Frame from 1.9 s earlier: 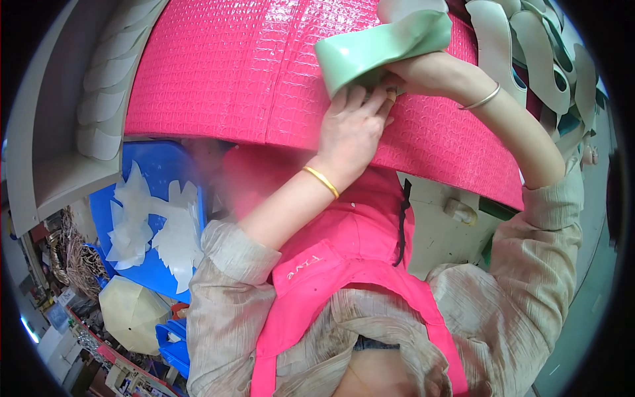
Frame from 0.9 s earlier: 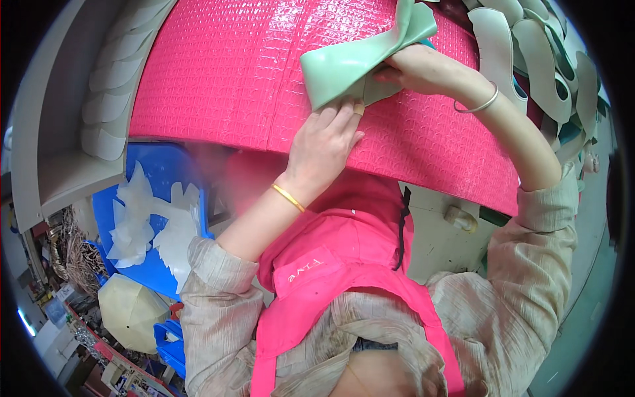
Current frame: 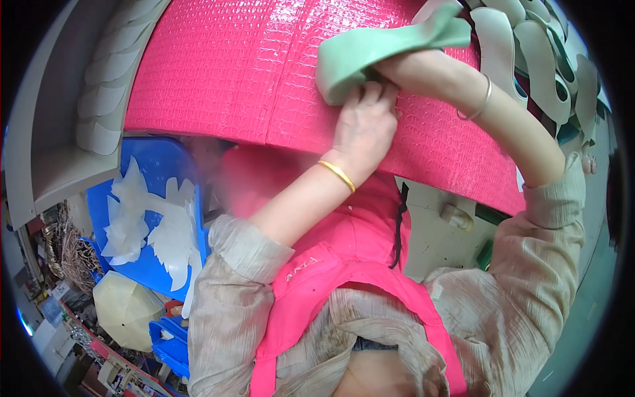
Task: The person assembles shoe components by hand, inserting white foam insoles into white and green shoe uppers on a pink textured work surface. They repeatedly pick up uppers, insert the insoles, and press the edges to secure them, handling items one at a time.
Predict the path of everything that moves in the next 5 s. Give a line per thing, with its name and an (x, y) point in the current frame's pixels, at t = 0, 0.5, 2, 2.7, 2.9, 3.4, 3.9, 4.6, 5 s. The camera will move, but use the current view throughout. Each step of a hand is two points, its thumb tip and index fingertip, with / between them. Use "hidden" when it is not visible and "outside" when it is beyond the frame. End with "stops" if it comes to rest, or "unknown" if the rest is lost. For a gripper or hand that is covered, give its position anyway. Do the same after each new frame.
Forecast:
mint green shoe upper: (372, 48) (382, 48) (376, 37) (379, 68) (379, 59) (426, 62) (329, 54) (396, 103) (398, 141)
left hand: (391, 114)/(392, 87) (402, 108)/(398, 84) (368, 142)/(372, 126) (381, 144)/(389, 113) (391, 141)/(403, 111) (455, 153)/(457, 130) (315, 27)/(299, 30) (402, 75)/(376, 43) (350, 157)/(373, 121)
right hand: (392, 54)/(383, 46) (407, 55)/(395, 42) (438, 119)/(433, 112) (449, 145)/(447, 136) (447, 147)/(445, 137) (488, 39)/outside (357, 65)/(348, 50) (421, 89)/(411, 79) (438, 134)/(429, 127)

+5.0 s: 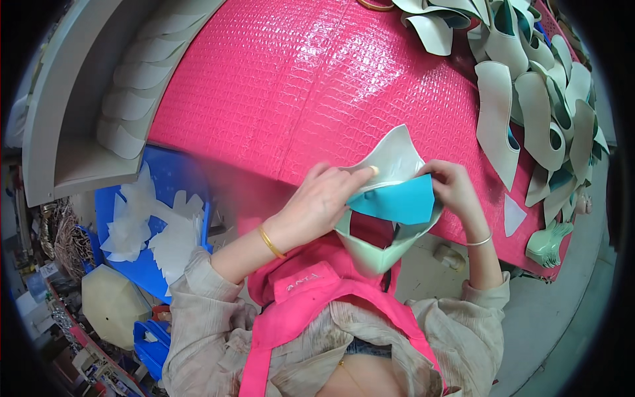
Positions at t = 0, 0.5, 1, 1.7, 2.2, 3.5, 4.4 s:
mint green shoe upper: (389, 189) (390, 141) (379, 142) (378, 165) (387, 156) (400, 156) (394, 145)
left hand: (346, 200)/(367, 172) (360, 170)/(354, 143) (359, 222)/(361, 213) (357, 214)/(354, 184) (356, 207)/(354, 181) (369, 173)/(378, 151) (354, 262)/(351, 245)
right hand: (427, 182)/(419, 176) (403, 147)/(402, 133) (404, 122)/(400, 94) (363, 157)/(359, 141) (358, 141)/(357, 129) (394, 139)/(393, 122) (414, 146)/(416, 145)

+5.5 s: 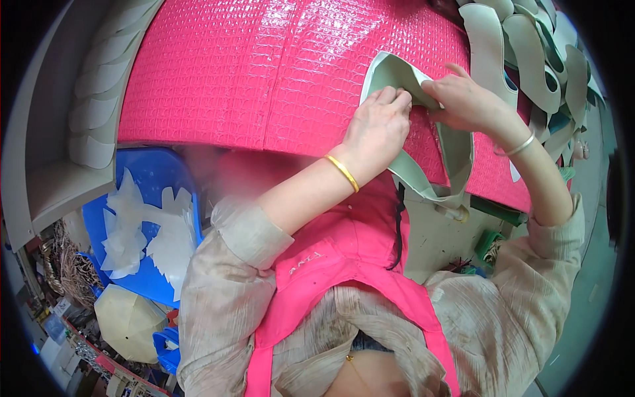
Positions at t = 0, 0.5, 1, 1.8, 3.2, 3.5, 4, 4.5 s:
mint green shoe upper: (415, 94) (416, 121) (421, 163) (430, 115) (429, 108) (432, 107) (437, 124) (434, 123)
left hand: (402, 125)/(403, 106) (443, 109)/(444, 102) (437, 119)/(437, 106) (416, 127)/(414, 109) (419, 133)/(426, 114) (422, 136)/(431, 119) (426, 131)/(438, 116) (417, 127)/(433, 103)
right hand: (440, 110)/(431, 98) (439, 160)/(438, 152) (424, 110)/(429, 95) (422, 92)/(429, 82) (436, 115)/(446, 98) (440, 117)/(450, 98) (455, 157)/(463, 123) (447, 186)/(438, 158)

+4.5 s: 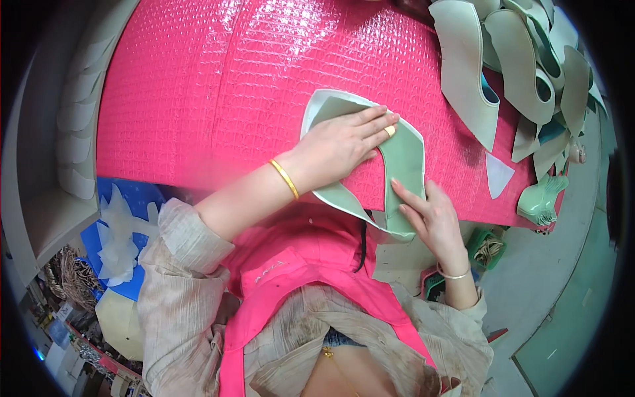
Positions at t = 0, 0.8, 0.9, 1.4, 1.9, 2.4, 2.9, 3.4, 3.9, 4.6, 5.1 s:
mint green shoe upper: (395, 147) (363, 118) (365, 102) (335, 114) (322, 95) (254, 103) (306, 101) (394, 120) (424, 186) (528, 189) (544, 209)
white shoe upper with green heel: (464, 69) (464, 69) (464, 69) (464, 69) (464, 69) (464, 69) (464, 69) (464, 69) (464, 69) (464, 69) (449, 74)
left hand: (374, 153)/(393, 125) (430, 243)/(398, 232) (396, 240)/(372, 231) (248, 154)/(263, 135) (291, 135)/(304, 109) (220, 90)/(242, 86) (289, 52)/(298, 57) (361, 125)/(344, 119) (344, 267)/(345, 247) (410, 214)/(417, 199) (489, 19)/(499, 12)
right hand: (409, 212)/(399, 184) (391, 111)/(380, 74) (412, 103)/(408, 66) (293, 164)/(288, 126) (394, 199)/(399, 164) (259, 147)/(279, 150) (299, 234)/(307, 232) (409, 114)/(400, 99) (467, 213)/(447, 174) (551, 192)/(550, 190) (450, 34)/(459, 30)

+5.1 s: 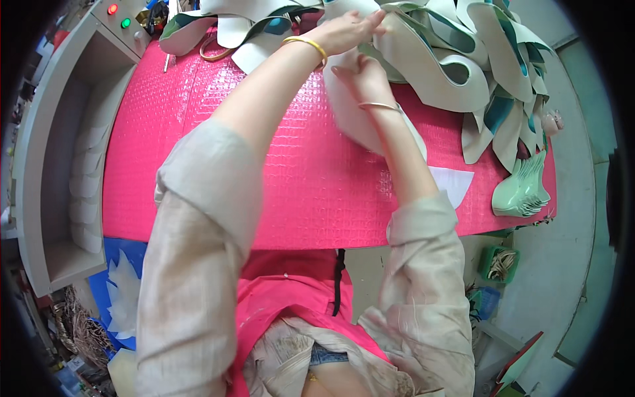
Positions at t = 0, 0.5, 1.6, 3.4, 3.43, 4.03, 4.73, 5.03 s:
white shoe upper with green heel: (355, 109) (354, 192) (292, 216) (273, 217) (270, 219) (268, 240) (268, 224) (270, 220)
white triangular toe piece: (453, 185) (453, 185) (453, 181) (390, 198) (398, 196) (249, 209) (249, 197) (256, 196)
left hand: (376, 39)/(386, 26) (362, 107)/(357, 102) (279, 213)/(293, 196) (248, 210)/(250, 181) (246, 208)/(253, 183) (243, 198)/(254, 211) (246, 196)/(238, 198) (253, 216)/(260, 188)
right hand: (343, 73)/(357, 64) (323, 250)/(316, 249) (459, 175)/(462, 161) (383, 182)/(377, 166) (409, 171)/(401, 154) (284, 193)/(284, 200) (285, 186)/(293, 198) (309, 200)/(327, 201)

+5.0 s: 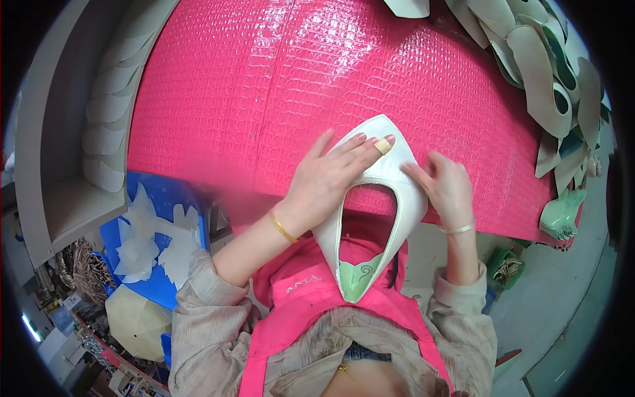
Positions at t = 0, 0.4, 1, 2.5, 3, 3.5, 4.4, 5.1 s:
white shoe upper with green heel: (375, 179) (364, 181) (300, 74) (307, 98) (331, 60) (359, 20) outside outside
white triangular toe piece: (382, 151) (364, 158) (260, 43) (254, 29) (317, 32) outside hidden hidden
white curved heel strip: hidden hidden (87, 74) (150, 22) (482, 140) (476, 93) (448, 5) outside
left hand: (358, 170)/(382, 141) (290, 205)/(313, 183) (216, 128)/(227, 139) unknown
right hand: (413, 164)/(430, 170) (399, 214)/(398, 177) (356, 48)/(339, 31) outside/(182, 54) (505, 113)/(492, 81) (463, 83)/(511, 31) (399, 116)/(504, 58) (372, 84)/(406, 52)

